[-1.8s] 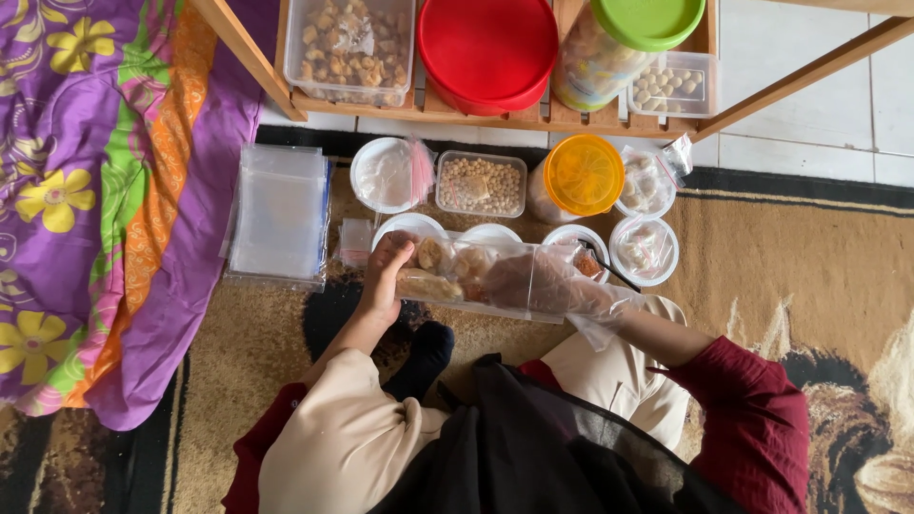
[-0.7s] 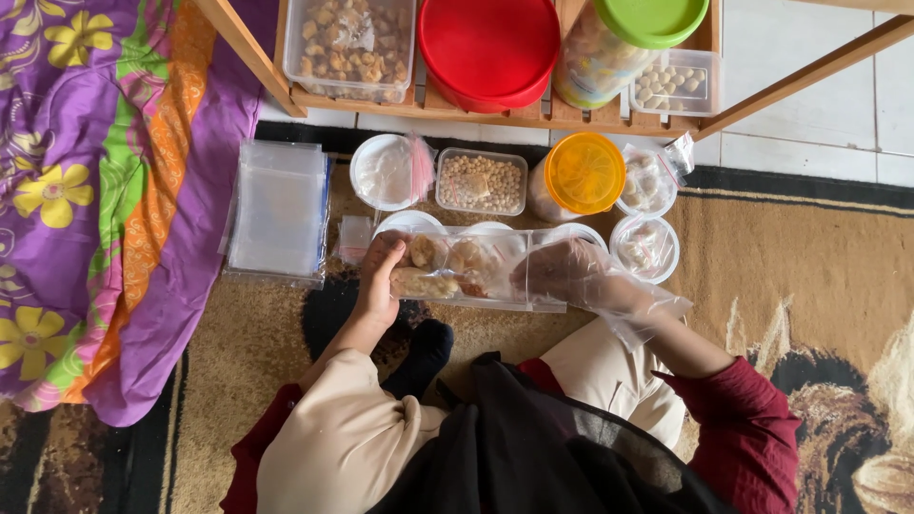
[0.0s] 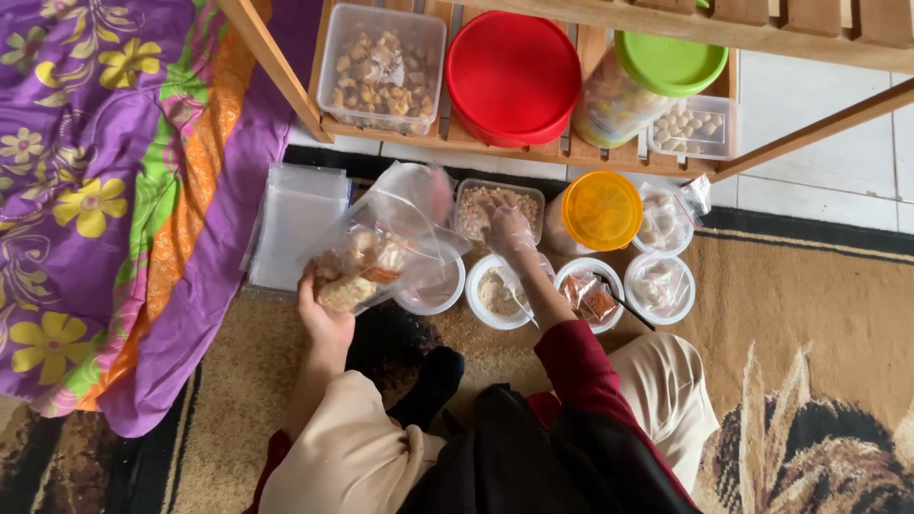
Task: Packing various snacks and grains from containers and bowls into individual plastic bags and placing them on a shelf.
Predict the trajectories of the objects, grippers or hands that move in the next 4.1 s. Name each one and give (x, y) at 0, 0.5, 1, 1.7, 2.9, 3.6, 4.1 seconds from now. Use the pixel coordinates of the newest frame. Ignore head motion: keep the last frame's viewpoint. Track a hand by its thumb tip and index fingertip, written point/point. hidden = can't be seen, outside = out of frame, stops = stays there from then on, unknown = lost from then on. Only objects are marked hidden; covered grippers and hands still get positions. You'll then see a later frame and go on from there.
clear zip bag of mixed snacks: (377, 250) (380, 250) (450, 295) (495, 309) (501, 299) stops
small packet of white snack balls: (493, 214) (493, 211) (577, 282) (543, 339) (512, 300) hidden hidden
left hand: (308, 262)/(317, 253) (317, 262)/(327, 255) (389, 282)/(393, 280) (450, 254)/(450, 246) (462, 253)/(463, 248) stops
right hand: (483, 230)/(479, 205) (496, 206)/(497, 204) (601, 264)/(602, 263) (559, 343)/(566, 345) (512, 308)/(514, 318) (537, 315)/(542, 310) (556, 321)/(544, 306)

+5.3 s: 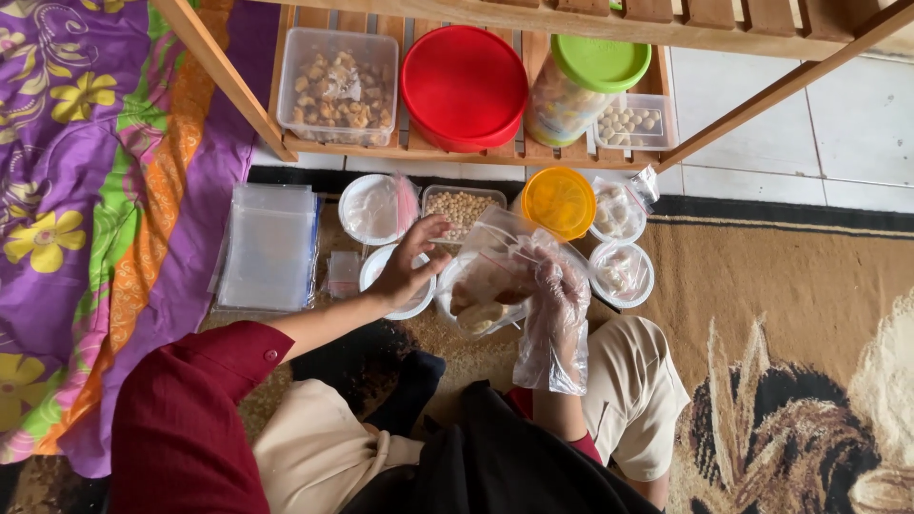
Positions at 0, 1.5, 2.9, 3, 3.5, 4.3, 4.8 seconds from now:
clear zip bag of mixed snacks: (493, 274) (484, 291) (468, 295) (467, 295) (484, 288) stops
left hand: (454, 262)/(446, 219) (478, 263)/(499, 257) (479, 253)/(482, 256) (479, 251)/(483, 254) (478, 253)/(492, 253) (486, 260)/(516, 254) (482, 258)/(512, 265)
right hand: (545, 260)/(536, 245) (521, 312)/(510, 280) (526, 294)/(521, 284) (527, 296)/(525, 271) (528, 295)/(535, 264) (531, 288)/(540, 282) (510, 291)/(532, 274)

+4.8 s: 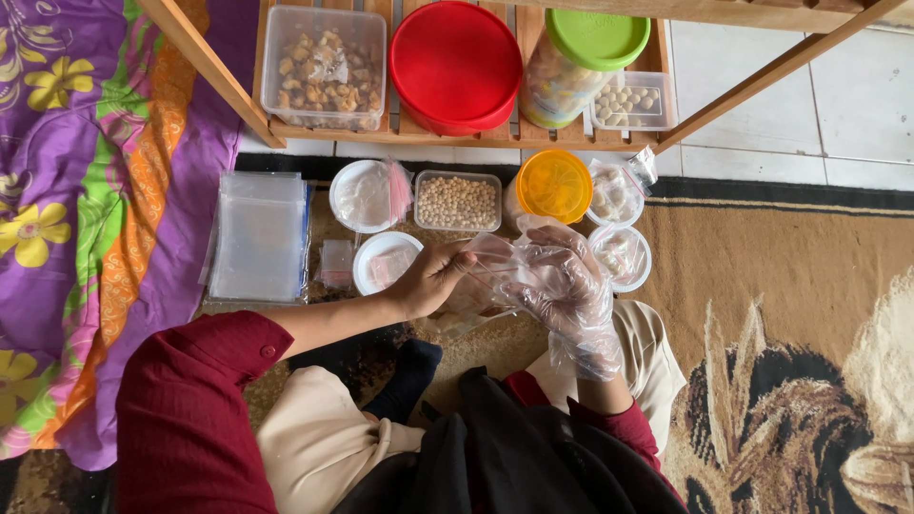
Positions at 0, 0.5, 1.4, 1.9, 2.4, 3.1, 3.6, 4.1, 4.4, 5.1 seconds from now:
clear zip bag of mixed snacks: (483, 283) (484, 283) (475, 283) (472, 293) (462, 312) (466, 310) (479, 296) (480, 296) (482, 289) (491, 285)
left hand: (477, 248)/(508, 254) (472, 262)/(492, 267) (466, 255)/(496, 254) (481, 271)/(484, 271) (478, 278)/(482, 280) (497, 297)/(502, 282) (489, 269)/(490, 266) (494, 266)/(493, 264) (487, 259)/(488, 259) (489, 259)/(493, 256)
right hand: (506, 281)/(529, 264) (505, 296)/(516, 261) (513, 306)/(508, 290) (511, 298)/(512, 303) (514, 321)/(506, 304) (511, 305)/(509, 309) (503, 301)/(508, 298) (509, 303)/(524, 263) (519, 305)/(549, 240) (528, 280)/(572, 229)

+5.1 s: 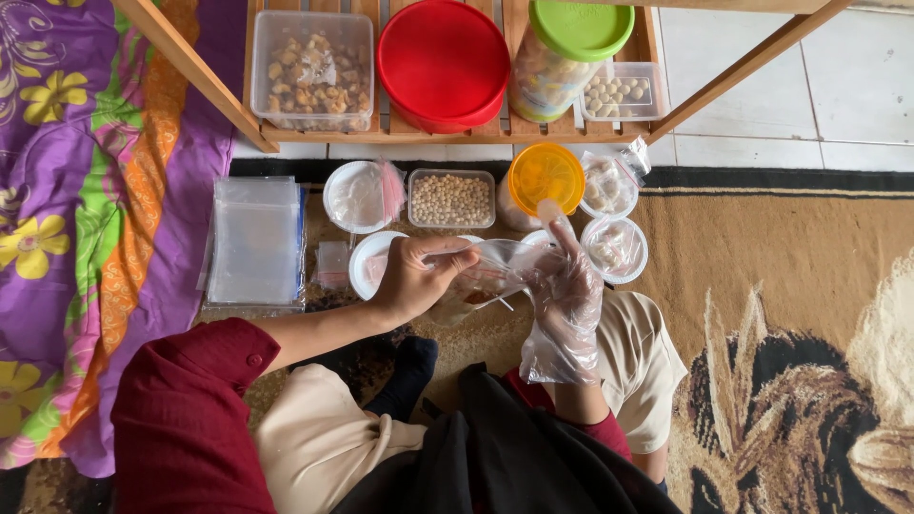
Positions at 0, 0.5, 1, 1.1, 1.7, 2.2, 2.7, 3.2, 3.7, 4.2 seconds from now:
clear zip bag of mixed snacks: (478, 280) (478, 271) (471, 252) (468, 247) (461, 247) (462, 252) (465, 254) (466, 260) stops
left hand: (475, 254)/(479, 250) (476, 245)/(484, 242) (470, 224)/(476, 219) (471, 220)/(474, 214) (470, 226)/(472, 214) (472, 227)/(474, 217) (472, 228)/(475, 221) (463, 230)/(466, 225) (465, 242)/(468, 234) (453, 234)/(458, 240)
right hand: (516, 274)/(558, 221) (502, 253)/(516, 247) (481, 213)/(485, 222) (485, 204)/(486, 216) (460, 219)/(458, 219) (466, 219)/(467, 224) (488, 221)/(489, 232) (484, 224)/(490, 222) (490, 229)/(502, 223) (485, 230)/(508, 216)

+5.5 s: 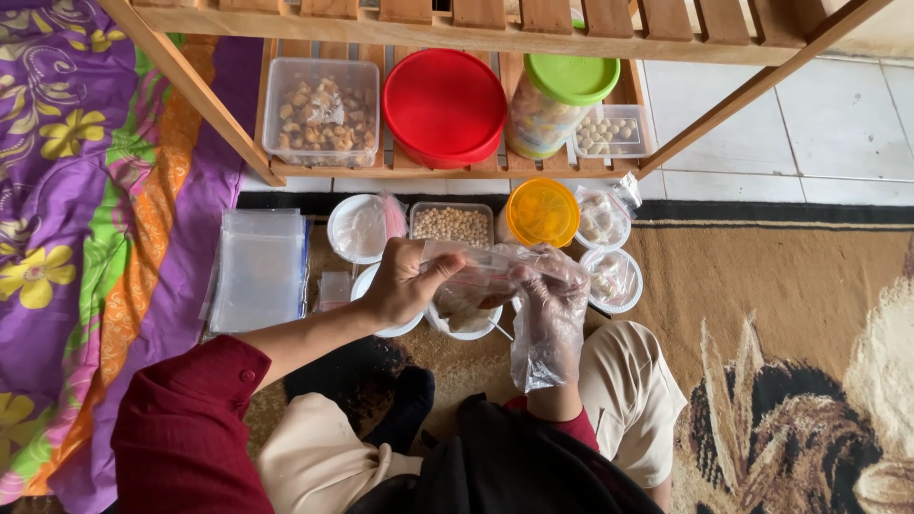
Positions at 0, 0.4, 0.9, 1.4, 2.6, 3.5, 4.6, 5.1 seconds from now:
clear zip bag of mixed snacks: (477, 287) (486, 253) (534, 137) outside outside outside hidden hidden
left hand: (460, 260)/(471, 269) (451, 225)/(465, 196) (512, 227)/(466, 133) outside outside outside (362, 312)/(360, 304) (377, 295)/(371, 279)
right hand: (509, 258)/(509, 271) (577, 205)/(586, 214) (613, 123)/(607, 118) outside (520, 262)/(526, 237) (506, 271)/(506, 254) (384, 321)/(384, 296) (388, 302)/(399, 264)

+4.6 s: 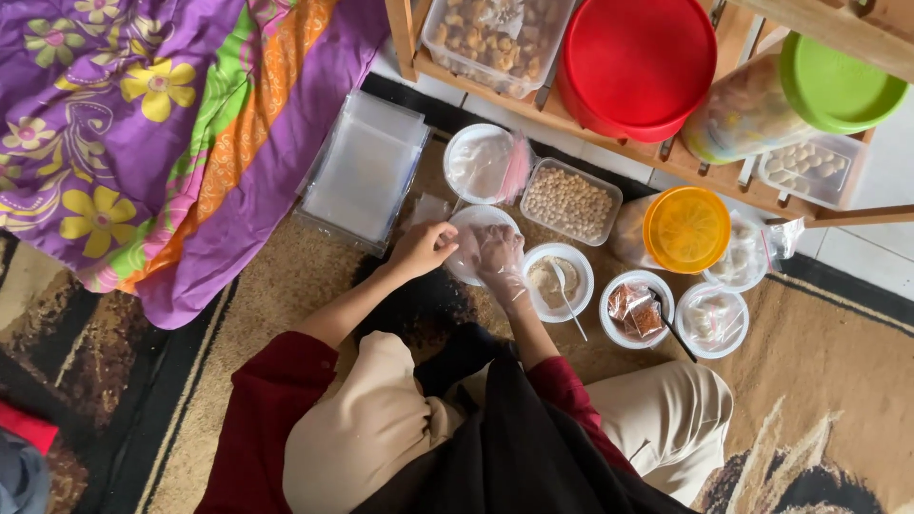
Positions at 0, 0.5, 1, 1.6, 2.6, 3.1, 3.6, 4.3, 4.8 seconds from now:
small empty clear zip bag: (468, 246) (480, 243) (511, 253) (528, 259) (513, 268) (519, 272) (526, 270) (505, 258) (507, 270)
left hand: (458, 245)/(458, 235) (478, 233)/(477, 214) (502, 251)/(504, 244) (531, 279)/(545, 256) (516, 286)/(531, 253) (525, 291)/(538, 268) (526, 292)/(545, 268) (524, 280)/(536, 236) (526, 290)/(532, 255)
right hand: (469, 258)/(478, 233) (488, 246)/(515, 213) (524, 254)/(545, 223) (531, 270)/(555, 231) (527, 274)/(548, 236) (525, 273)/(542, 241) (522, 274)/(542, 240) (560, 327)/(573, 324) (560, 293)/(563, 282)

